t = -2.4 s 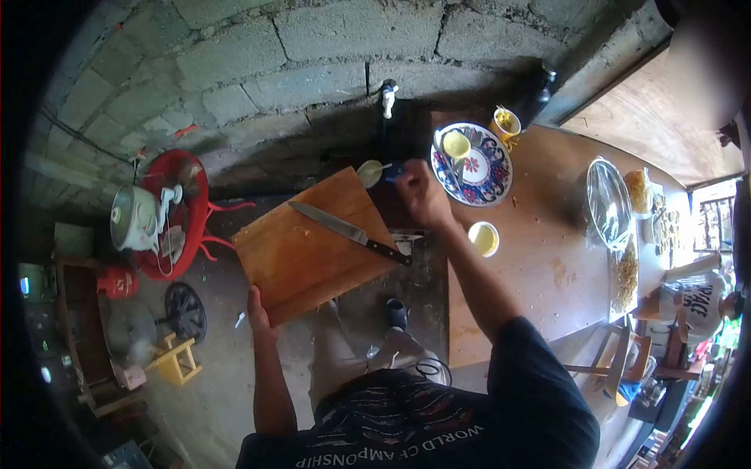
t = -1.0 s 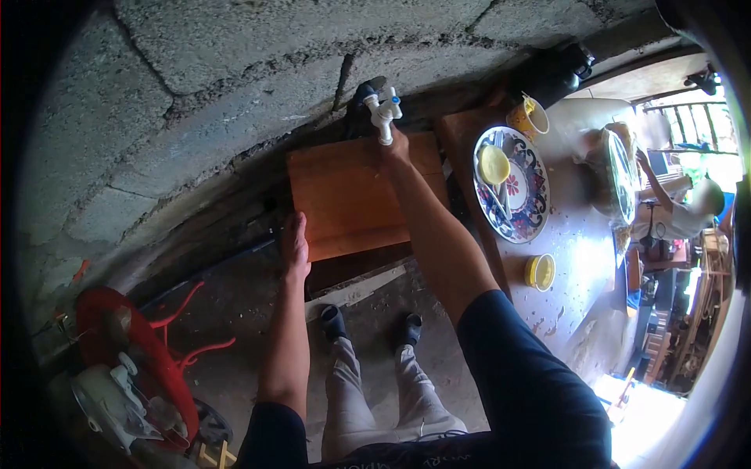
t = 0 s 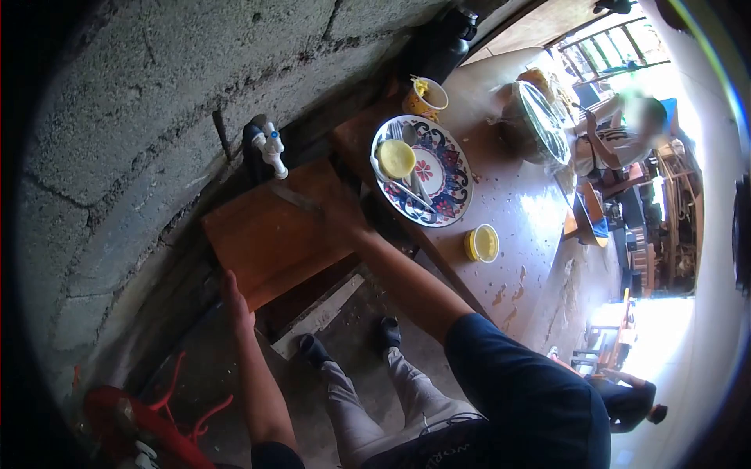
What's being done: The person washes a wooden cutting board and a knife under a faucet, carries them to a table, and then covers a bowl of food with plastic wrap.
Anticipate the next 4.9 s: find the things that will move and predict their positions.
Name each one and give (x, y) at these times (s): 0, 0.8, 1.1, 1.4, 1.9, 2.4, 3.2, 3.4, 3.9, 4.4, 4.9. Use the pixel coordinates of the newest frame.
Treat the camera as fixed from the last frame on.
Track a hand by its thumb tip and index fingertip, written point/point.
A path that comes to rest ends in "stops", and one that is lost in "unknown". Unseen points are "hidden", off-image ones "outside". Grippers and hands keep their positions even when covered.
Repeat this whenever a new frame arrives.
wooden cutting board: (282, 234) (277, 244) (289, 242) (312, 243) (329, 255) (319, 237) (278, 246) (273, 256) (271, 254) (273, 244) (295, 235)
black-handled kitchen knife: (311, 206) (355, 212) (369, 237) (376, 250) (381, 256) (386, 245) (306, 208) (295, 211) (303, 213) (354, 239) (368, 234)
left hand: (229, 272)/(227, 269) (214, 288)/(219, 279) (219, 267)/(230, 266) (261, 232)/(243, 227) (280, 206)/(273, 194) (263, 255)/(245, 247) (234, 269)/(228, 268) (231, 280)/(226, 276) (226, 276)/(225, 273) (219, 277)/(219, 273) (241, 237)/(216, 237)
right hand: (316, 205)/(322, 191) (350, 239)/(357, 237) (359, 245)/(360, 248) (363, 255)/(369, 245) (369, 270)/(369, 257) (373, 253)/(378, 235) (308, 216)/(302, 217) (294, 201)/(288, 209) (297, 194)/(291, 201) (340, 239)/(343, 232) (354, 238)/(353, 229)

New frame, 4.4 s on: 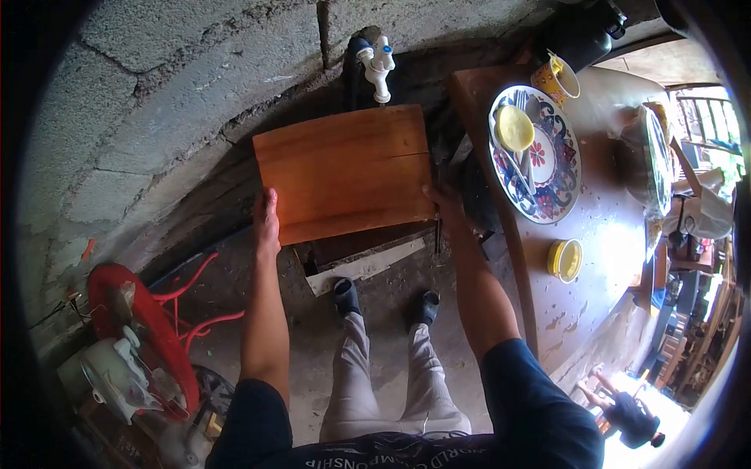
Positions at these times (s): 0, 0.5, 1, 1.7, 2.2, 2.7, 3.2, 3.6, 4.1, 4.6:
wooden cutting board: (346, 174) (375, 172) (384, 184) (394, 170) (396, 166) (344, 185) (309, 203) (315, 207) (356, 185) (313, 202)
black-handled kitchen knife: (437, 199) (454, 200) (456, 209) (462, 200) (470, 193) (449, 193) (373, 140) (375, 138) (420, 169) (347, 161)
left hand: (273, 190)/(276, 186) (313, 154)/(285, 147) (369, 152)/(357, 129) (356, 142)/(334, 128) (345, 179)/(321, 163) (282, 213)/(282, 206) (255, 237)/(254, 228) (262, 233)/(263, 227) (312, 200)/(307, 196) (280, 223)/(266, 223)
right hand: (422, 194)/(427, 189) (438, 199)/(439, 189) (442, 204)/(441, 199) (452, 200)/(454, 193) (450, 208)/(458, 189) (442, 176)/(439, 185) (375, 123)/(367, 126) (374, 115)/(367, 123) (417, 146)/(411, 154) (340, 157)/(346, 149)

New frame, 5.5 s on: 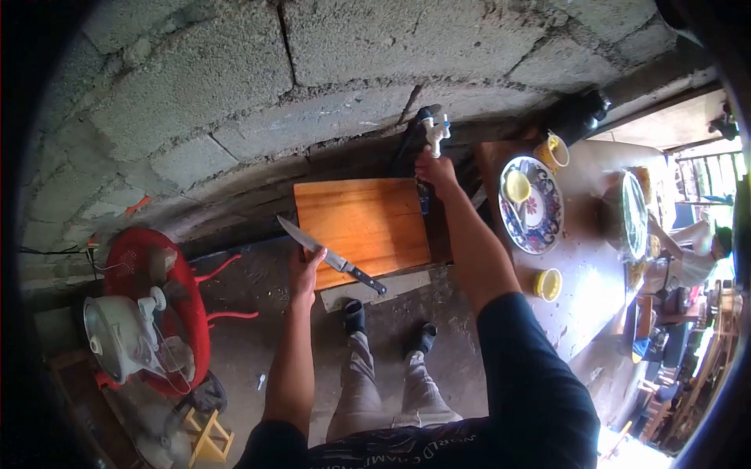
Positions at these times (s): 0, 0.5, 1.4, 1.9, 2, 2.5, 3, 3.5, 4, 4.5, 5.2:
wooden cutting board: (363, 229) (357, 232) (376, 247) (534, 436) (561, 453) (630, 406) (634, 367) (641, 376) (600, 424) outside outside
black-handled kitchen knife: (332, 258) (328, 263) (341, 286) outside outside (609, 426) (625, 376) (609, 407) (621, 335) (579, 363) (567, 361)
left hand: (325, 249)/(318, 243) (319, 255)/(312, 248) (336, 279)/(318, 270) outside outside (613, 427)/(612, 423) (626, 382)/(622, 372) (632, 385)/(635, 378) (591, 446)/(588, 446) outside outside
right hand: (426, 152)/(420, 159) (430, 158)/(431, 159) (468, 267)/(471, 273) (589, 397)/(586, 394) (592, 411)/(590, 408) (607, 426)/(617, 416) (620, 389)/(623, 383) (608, 408)/(609, 408) (620, 347)/(617, 346) (578, 377)/(577, 372) (571, 370)/(569, 363)

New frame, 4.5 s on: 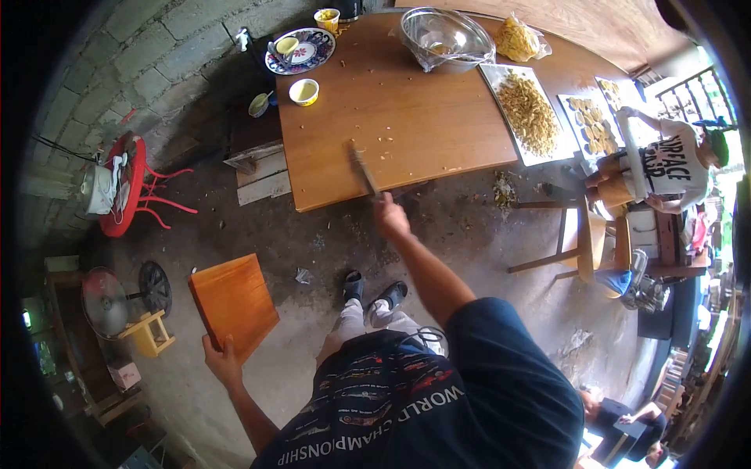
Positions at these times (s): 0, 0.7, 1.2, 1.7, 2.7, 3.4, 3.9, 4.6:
wooden cutting board: (235, 305) (211, 317) (213, 336) (200, 326) (191, 321) (205, 355) (201, 339) (192, 336)
black-handled kitchen knife: (367, 176) (346, 171) (315, 142) (296, 211) (335, 202) (350, 141) (289, 193) (314, 171)
left hand: (229, 335)/(220, 336) (210, 348)/(201, 349) (215, 365)/(205, 367) (198, 352)/(190, 355) (183, 346)/(173, 348) (205, 382)/(194, 380) (200, 363)/(190, 366) (193, 363)/(183, 364)
right hand: (377, 203)/(384, 200) (361, 188)/(364, 183) (327, 161)/(334, 161) (302, 213)/(310, 211) (352, 229)/(359, 226) (375, 157)/(376, 151) (316, 207)/(320, 203) (328, 198)/(335, 192)

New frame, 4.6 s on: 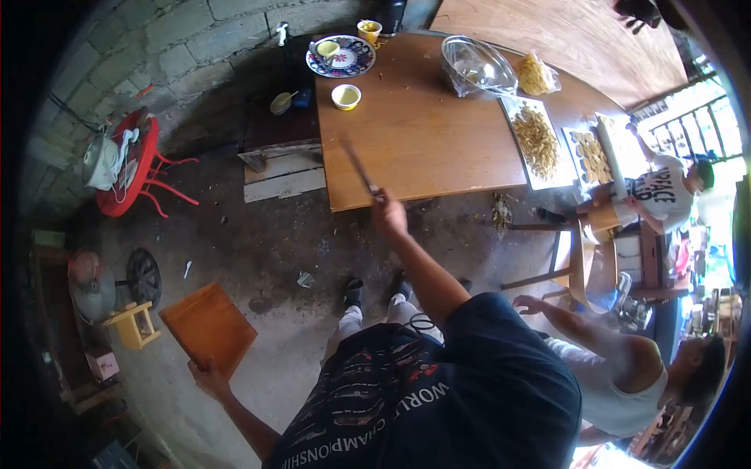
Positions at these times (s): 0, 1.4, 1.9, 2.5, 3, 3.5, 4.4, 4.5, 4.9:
wooden cutting board: (209, 328) (216, 365) (211, 330) (181, 292) (208, 314) (270, 268) (401, 180) (381, 185) (224, 267)
black-handled kitchen knife: (363, 172) (293, 201) (353, 239) (425, 205) (562, 232) (598, 145) (544, 171) (544, 180) (541, 250)
left hand: (209, 357)/(195, 358) (219, 388)/(208, 391) (196, 365)/(189, 364) (168, 330)/(154, 326) (195, 340)/(180, 343) (240, 315)/(215, 330) (358, 242)/(325, 242) (339, 244)/(314, 240) (208, 299)/(184, 304)
right hand: (374, 199)/(380, 195) (318, 234)/(324, 224) (369, 263)/(375, 255) (439, 246)/(447, 237) (557, 233)/(557, 242) (602, 164)/(606, 166) (565, 187)/(564, 194) (564, 196)/(562, 204) (553, 265)/(550, 272)

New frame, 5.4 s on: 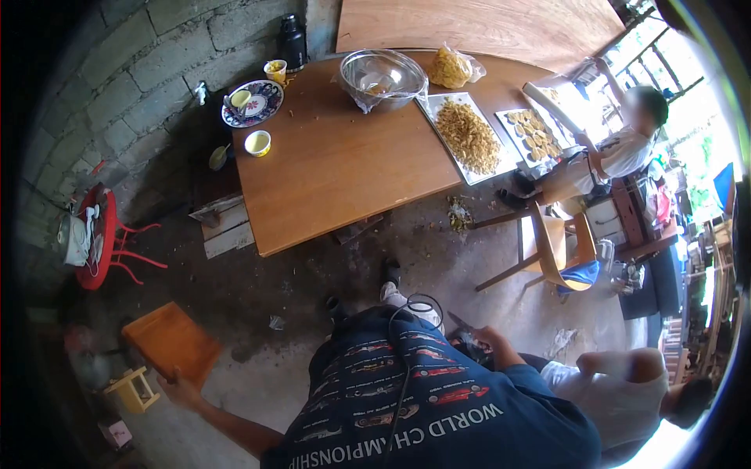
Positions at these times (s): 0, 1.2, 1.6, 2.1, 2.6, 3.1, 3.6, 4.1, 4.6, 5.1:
wooden cutting board: (171, 345) (184, 367) (241, 246) (345, 175) stops
black-handled kitchen knife: (466, 326) (477, 262) (478, 190) (439, 156) (402, 160) (411, 139) (416, 149) (413, 145) (419, 148) (419, 148)
left hand: (173, 365)/(159, 372) (184, 393)/(176, 399) (211, 314)/(202, 311) (321, 191)/(313, 193) (309, 207)/(303, 208) (328, 321)/(320, 322) (321, 305)/(304, 304) (344, 364)/(335, 369) (287, 357)/(287, 365) (250, 295)/(244, 291)
right hand: (469, 331)/(473, 341) (483, 277)/(486, 291) (483, 214)/(484, 227) (460, 167)/(463, 161) (430, 167)/(429, 159) (432, 148)/(432, 144) (440, 158)/(441, 156) (435, 159)/(435, 150) (470, 157)/(472, 165) (489, 271)/(489, 277)

